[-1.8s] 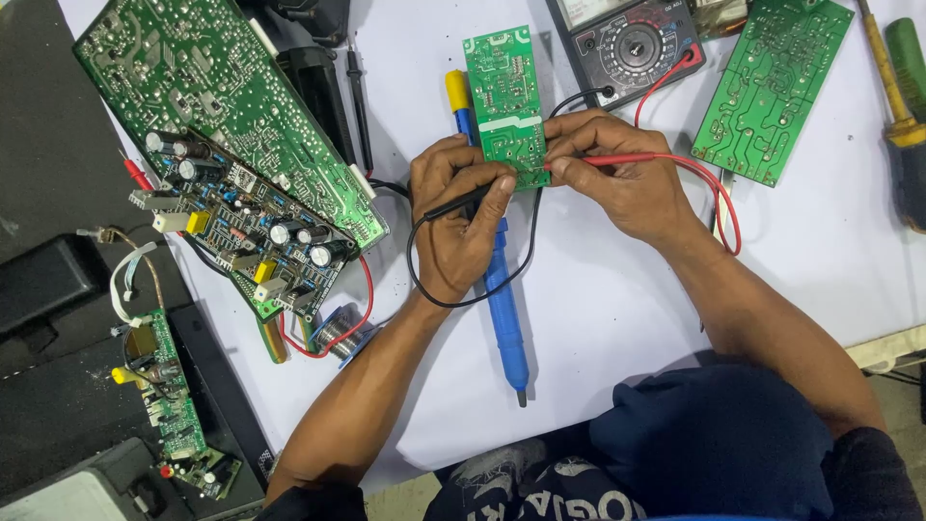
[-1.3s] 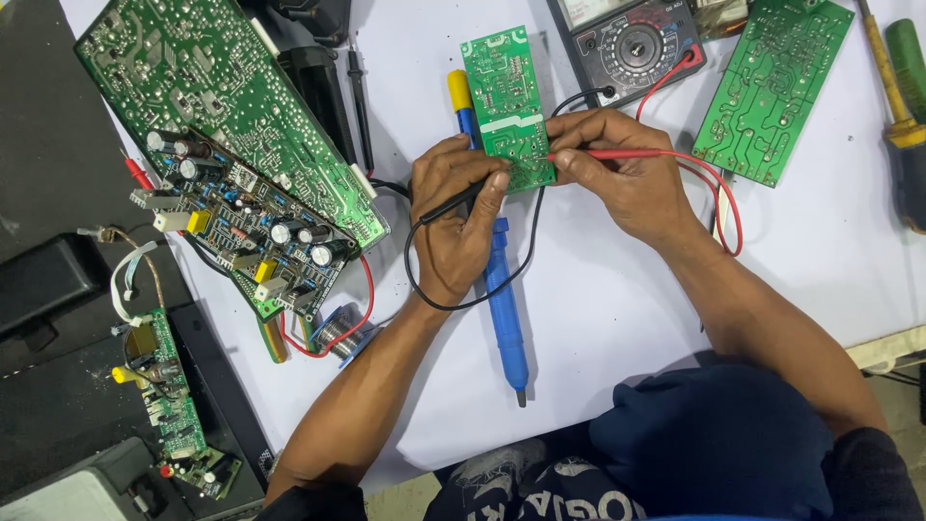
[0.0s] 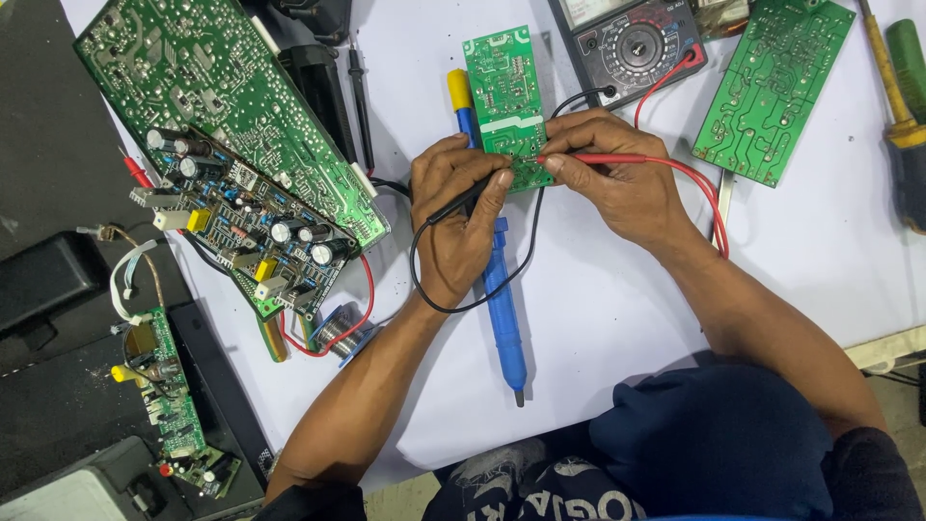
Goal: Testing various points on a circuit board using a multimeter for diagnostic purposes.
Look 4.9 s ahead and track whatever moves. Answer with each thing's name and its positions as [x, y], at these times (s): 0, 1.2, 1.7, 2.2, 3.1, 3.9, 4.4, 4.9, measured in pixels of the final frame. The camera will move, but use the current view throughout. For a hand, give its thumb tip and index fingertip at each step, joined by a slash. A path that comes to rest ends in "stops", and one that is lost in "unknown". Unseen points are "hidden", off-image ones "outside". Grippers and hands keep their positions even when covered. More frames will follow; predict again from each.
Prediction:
black multimeter probe: [460, 201] [452, 197] [451, 198] [449, 196] stops
left hand: [504, 172]/[507, 160] [497, 171]/[500, 170] [498, 172]/[500, 168] [497, 172]/[501, 175] stops
right hand: [549, 158]/[549, 150] [548, 166]/[545, 148] [548, 166]/[542, 149] [546, 172]/[541, 157] stops

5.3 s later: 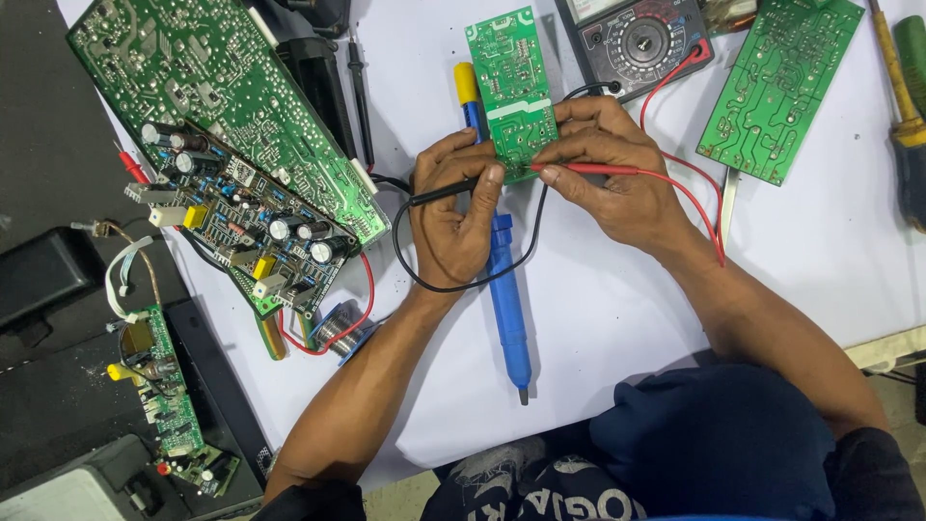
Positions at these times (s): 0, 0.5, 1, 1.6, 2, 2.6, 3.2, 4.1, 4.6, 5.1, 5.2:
small green circuit board with white stripe: [514, 94] [513, 93] [513, 97] [502, 108] [506, 112] [503, 121] [510, 115] [513, 87] [500, 67] [503, 59] [504, 60]
black multimeter probe: [446, 191] [447, 189] [447, 187] [444, 184] [453, 181] [457, 183] [458, 179] [435, 139] [434, 155] [448, 156] [450, 155]
red multimeter probe: [590, 168] [590, 168] [591, 166] [574, 163] [578, 148] [573, 160] [581, 158] [585, 118] [584, 126] [599, 126] [600, 128]
left hand: [496, 171]/[504, 169] [491, 169]/[502, 167] [494, 166]/[498, 171] [485, 170]/[489, 173] [493, 166]/[496, 171] [494, 171]/[497, 174] [499, 166]/[498, 170] [483, 111]/[495, 120] [481, 124]/[491, 131] [498, 125]/[505, 129] [499, 126]/[504, 131]
right hand: [542, 173]/[538, 157] [541, 172]/[537, 156] [543, 169]/[537, 154] [534, 178]/[533, 159] [531, 175]/[529, 157] [526, 181]/[525, 165] [532, 173]/[534, 157] [545, 110]/[543, 103] [541, 121]/[536, 115] [552, 126]/[551, 124] [552, 129]/[551, 126]

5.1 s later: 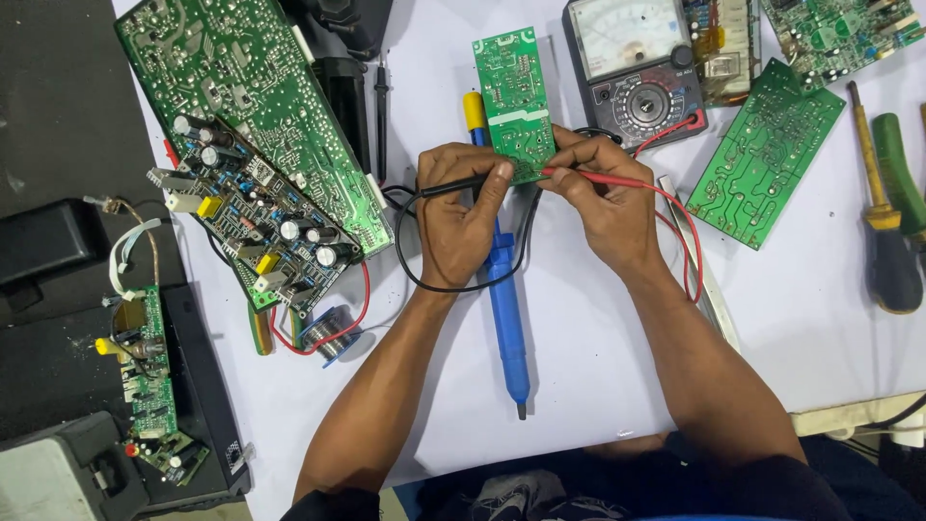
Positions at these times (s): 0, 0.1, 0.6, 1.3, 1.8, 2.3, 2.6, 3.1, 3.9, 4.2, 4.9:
small green circuit board with white stripe: [517, 106] [517, 107] [516, 107] [517, 110] [518, 111] [518, 110] [519, 111] [520, 110] [520, 112] [519, 112] [515, 127]
left hand: [504, 163]/[510, 168] [506, 165]/[509, 170] [512, 167]/[515, 169] [503, 160]/[507, 163] [514, 162]/[516, 158] [515, 162]/[519, 155] [518, 165]/[520, 158] [515, 163]/[522, 158] [522, 165]/[524, 161] stops
right hand: [554, 171]/[553, 168] [554, 174]/[553, 170] [554, 172]/[549, 170] [553, 169]/[549, 162] [557, 162]/[550, 155] [560, 160]/[553, 153] [560, 159]/[555, 152] [569, 160]/[561, 159] [568, 162]/[561, 159] [561, 165]/[557, 164] [569, 157]/[561, 159]

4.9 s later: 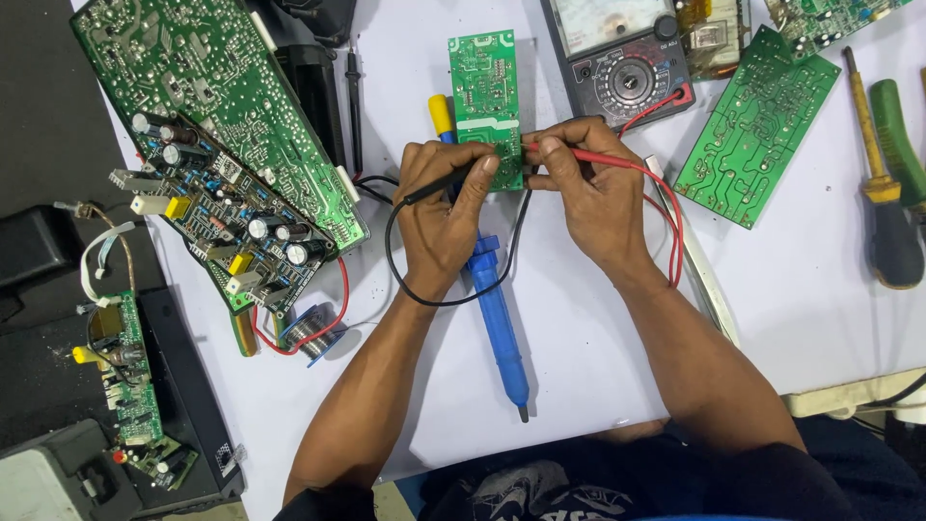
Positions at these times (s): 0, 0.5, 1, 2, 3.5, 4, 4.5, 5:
black multimeter probe: [438, 184] [445, 187] [440, 184] [446, 185] [451, 182] stops

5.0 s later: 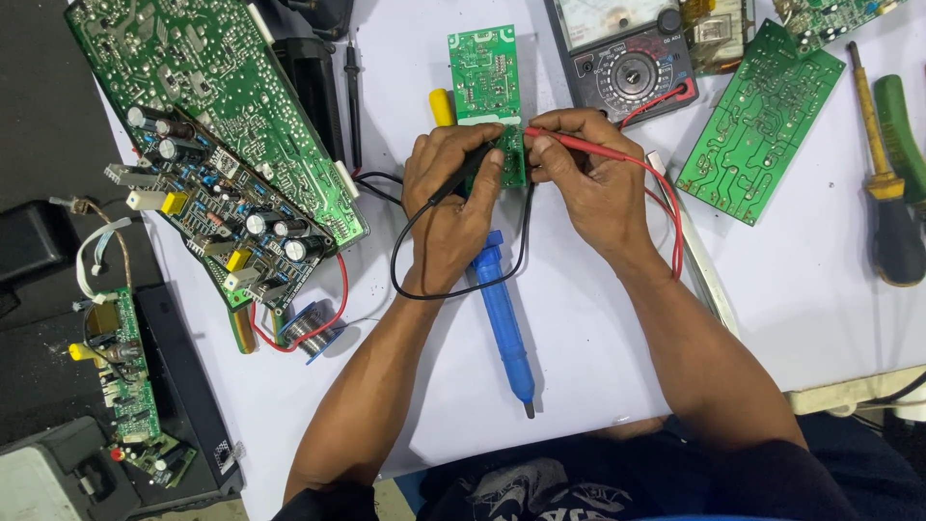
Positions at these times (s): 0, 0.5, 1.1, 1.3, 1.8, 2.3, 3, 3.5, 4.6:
black multimeter probe: [459, 174] [451, 177] [445, 174] [445, 175] [443, 167] [442, 167] [441, 167] [440, 167] [427, 156]
left hand: [499, 146]/[502, 126] [497, 149]/[505, 138] [498, 153]/[505, 148] [498, 155]/[505, 150] [497, 152]/[505, 148] [499, 153]/[505, 153] [498, 155]/[504, 160] [492, 153]/[502, 157] [479, 147]/[488, 159]
right hand: [535, 136]/[535, 126] [547, 137]/[539, 132] [547, 139]/[540, 134] [544, 142]/[540, 139] [544, 143]/[540, 139] [545, 146]/[540, 147] [545, 152]/[541, 157] [545, 143]/[539, 148] [532, 156]/[531, 168]

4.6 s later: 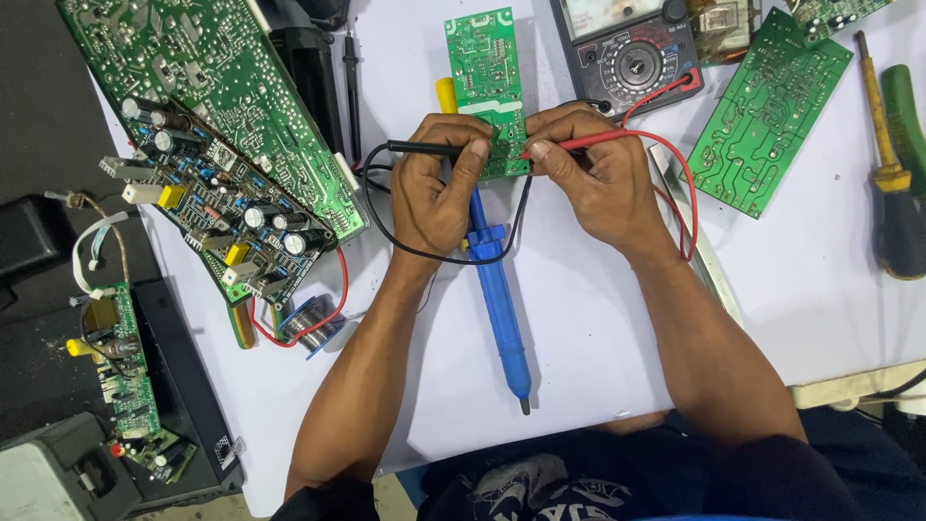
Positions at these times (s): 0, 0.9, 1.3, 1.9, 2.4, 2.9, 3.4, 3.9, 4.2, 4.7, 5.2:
small green circuit board with white stripe: [488, 93] [490, 100] [487, 106] [484, 107] [480, 112] [481, 110] [478, 109] [482, 104] stops
red multimeter probe: [584, 140] [581, 142] [588, 148] [484, 250] [484, 250] [496, 226] [528, 258] [584, 183] [572, 170] [588, 178] [571, 193]
left hand: [480, 138]/[488, 151] [479, 139]/[485, 155] [472, 139]/[480, 142] [474, 139]/[475, 154] [471, 146]/[475, 158] [460, 145]/[469, 145] [474, 161]/[476, 163] [484, 160]/[488, 158] [487, 156]/[492, 154] stops
right hand: [533, 147]/[532, 159] [529, 144]/[529, 153] [569, 116]/[550, 173] outside/[276, 491] outside [521, 227]/[490, 195] [549, 247]/[531, 238] [569, 189]/[559, 185] [536, 171]/[547, 168] [548, 175]/[559, 169] [533, 184]/[532, 177]

